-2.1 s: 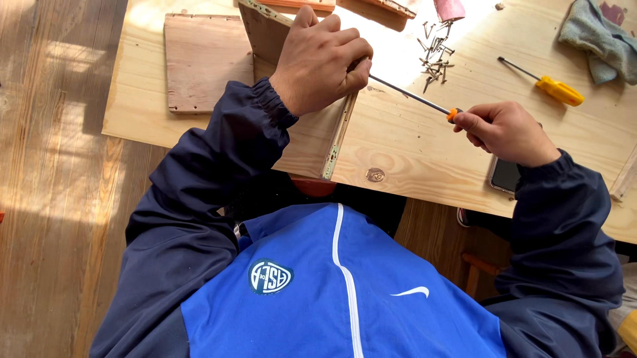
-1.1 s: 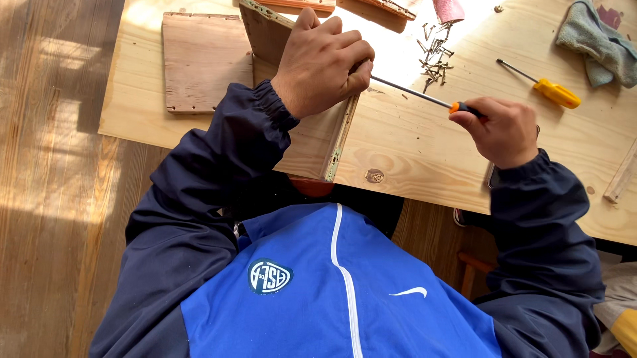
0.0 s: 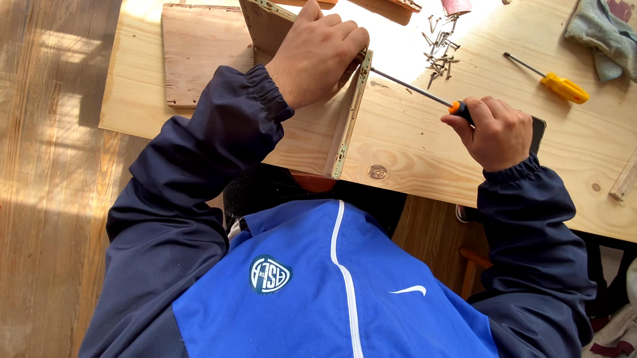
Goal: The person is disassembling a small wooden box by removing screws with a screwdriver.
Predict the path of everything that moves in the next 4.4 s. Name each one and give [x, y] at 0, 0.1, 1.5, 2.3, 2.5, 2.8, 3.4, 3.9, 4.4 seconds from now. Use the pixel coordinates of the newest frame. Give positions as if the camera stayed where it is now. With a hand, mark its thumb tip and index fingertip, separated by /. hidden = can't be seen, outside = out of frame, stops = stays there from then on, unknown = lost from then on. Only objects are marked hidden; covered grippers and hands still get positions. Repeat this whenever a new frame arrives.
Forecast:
black and orange screwdriver: [443, 102] [442, 100] [421, 122] stops
partly dismantled wooden box: [323, 82] [323, 81] [326, 83] [324, 77] [324, 77] [323, 76] [304, 79] [300, 76] [307, 75]
left hand: [343, 51]/[351, 49] [346, 51]/[352, 48] [346, 58]/[354, 49] [375, 62]/[364, 58] [377, 57]/[360, 57] [376, 53]/[359, 56] [346, 77]/[337, 73] [303, 56]/[309, 43] [319, 58]/[315, 62]
right hand: [442, 116]/[466, 107] [443, 116]/[465, 107] [368, 108]/[378, 78] [350, 97]/[348, 87] [351, 97]/[348, 86] [353, 92]/[348, 86] [332, 100]/[333, 100] [321, 102]/[325, 104] [353, 86]/[344, 57]

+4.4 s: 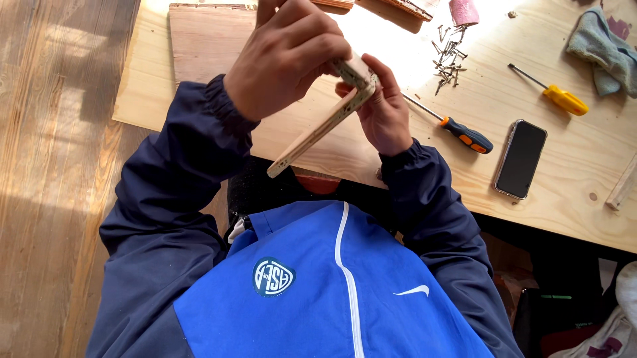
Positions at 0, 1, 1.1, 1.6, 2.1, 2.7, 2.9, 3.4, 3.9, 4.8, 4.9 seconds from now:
partly dismantled wooden box: [328, 75] [337, 52] [339, 51] [351, 74] [351, 84] stops
left hand: [347, 57]/[343, 60] [313, 96]/[318, 106] [314, 99]/[320, 103] [362, 118]/[347, 73] [375, 129]/[343, 77] [374, 104]/[334, 83] [371, 101]/[336, 83] [369, 103]/[340, 82] [373, 104]/[340, 82] [366, 108]/[343, 80] [364, 108]/[342, 81]
right hand: [369, 88]/[361, 60] [386, 46]/[373, 25] [371, 61]/[362, 42] [343, 101]/[356, 76] [364, 126]/[393, 51] [369, 124]/[370, 57] [371, 123]/[369, 57] [399, 117]/[399, 55] [366, 102]/[377, 63] [465, 56]/[472, 34] [450, 62]/[465, 45]

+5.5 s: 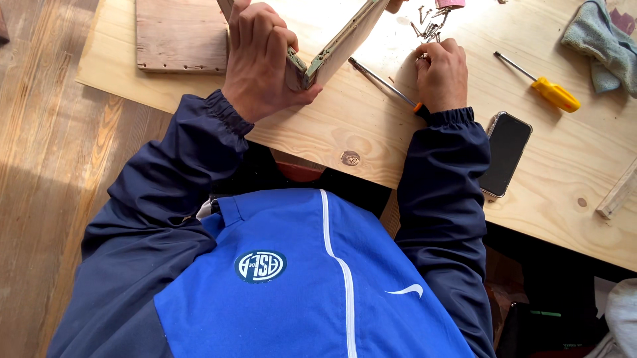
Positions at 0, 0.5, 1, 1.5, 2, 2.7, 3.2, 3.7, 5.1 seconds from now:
black and orange screwdriver: [410, 102] [410, 102] [410, 102] [410, 102] [410, 102] [410, 102] [410, 102] [410, 102] [393, 150]
small dark screw: hidden hidden hidden [289, 81] [271, 73] [258, 69] [251, 68] [257, 69] [294, 83]
right hand: [423, 62]/[418, 54] [426, 57]/[423, 56] [399, 53]/[393, 42] [321, 98]/[310, 90] [311, 90]/[313, 86] [306, 88]/[309, 92] [305, 87]/[308, 90] [311, 87]/[311, 90] [402, 160]/[412, 151]

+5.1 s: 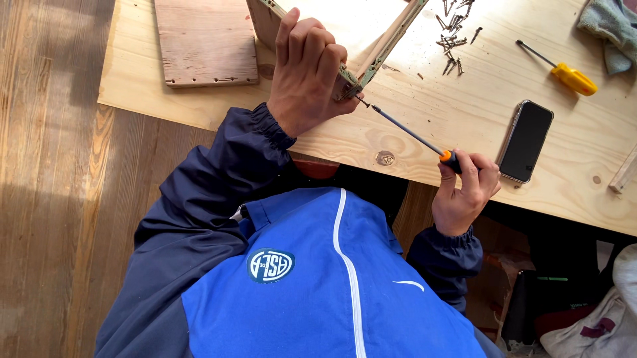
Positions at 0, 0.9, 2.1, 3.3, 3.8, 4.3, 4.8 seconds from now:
black and orange screwdriver: [436, 150] [433, 155] [434, 153] [443, 133] [440, 143] stops
small dark screw: [362, 101] [365, 101] [381, 103] [405, 86] [405, 86] [398, 85] [360, 80]
right hand: [443, 158]/[454, 150] [440, 164]/[451, 156] [443, 163]/[451, 154] [448, 150]/[459, 139] [442, 124]/[449, 114] [402, 93]/[408, 94] [378, 100]/[374, 86]

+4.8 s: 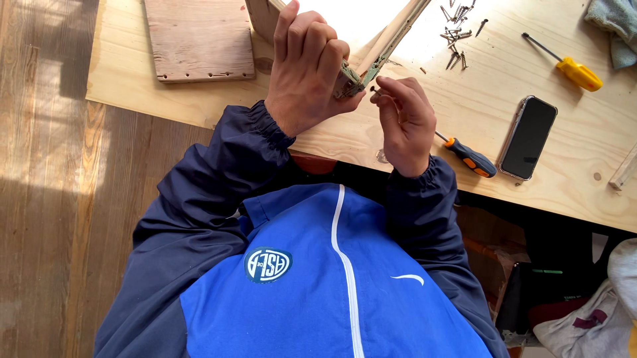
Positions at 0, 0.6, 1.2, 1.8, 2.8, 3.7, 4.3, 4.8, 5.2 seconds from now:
small dark screw: [376, 91] [419, 103] [456, 113] [481, 102] [462, 103] [438, 105] [414, 109] [408, 113] hidden
left hand: [362, 82]/[339, 53] [363, 87]/[340, 56] [374, 85]/[343, 56] [370, 86]/[342, 61] [373, 86]/[336, 62] [375, 86]/[338, 59] [361, 84]/[336, 60] [362, 84]/[337, 61] [379, 98]/[337, 61]
right hand: [382, 97]/[378, 82] [384, 116]/[367, 117] [390, 107]/[397, 101] [378, 106]/[392, 106] [371, 103]/[382, 104] [367, 105]/[377, 102] [359, 103]/[368, 118] [373, 106]/[381, 111] [368, 97]/[382, 77]

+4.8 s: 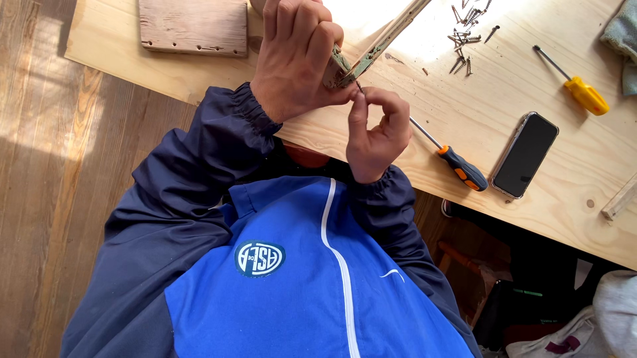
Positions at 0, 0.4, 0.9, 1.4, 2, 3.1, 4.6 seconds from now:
left hand: [355, 73]/[329, 43] [369, 89]/[329, 43] [367, 81]/[330, 41] [365, 82]/[331, 42] [357, 75]/[332, 39] [360, 76]/[329, 42] [370, 87]/[331, 41]
right hand: [363, 97]/[371, 104] [359, 87]/[376, 66] [353, 80]/[376, 56] [355, 82]/[377, 57] [384, 76]/[389, 62] [366, 94]/[367, 90] [358, 91]/[359, 83]

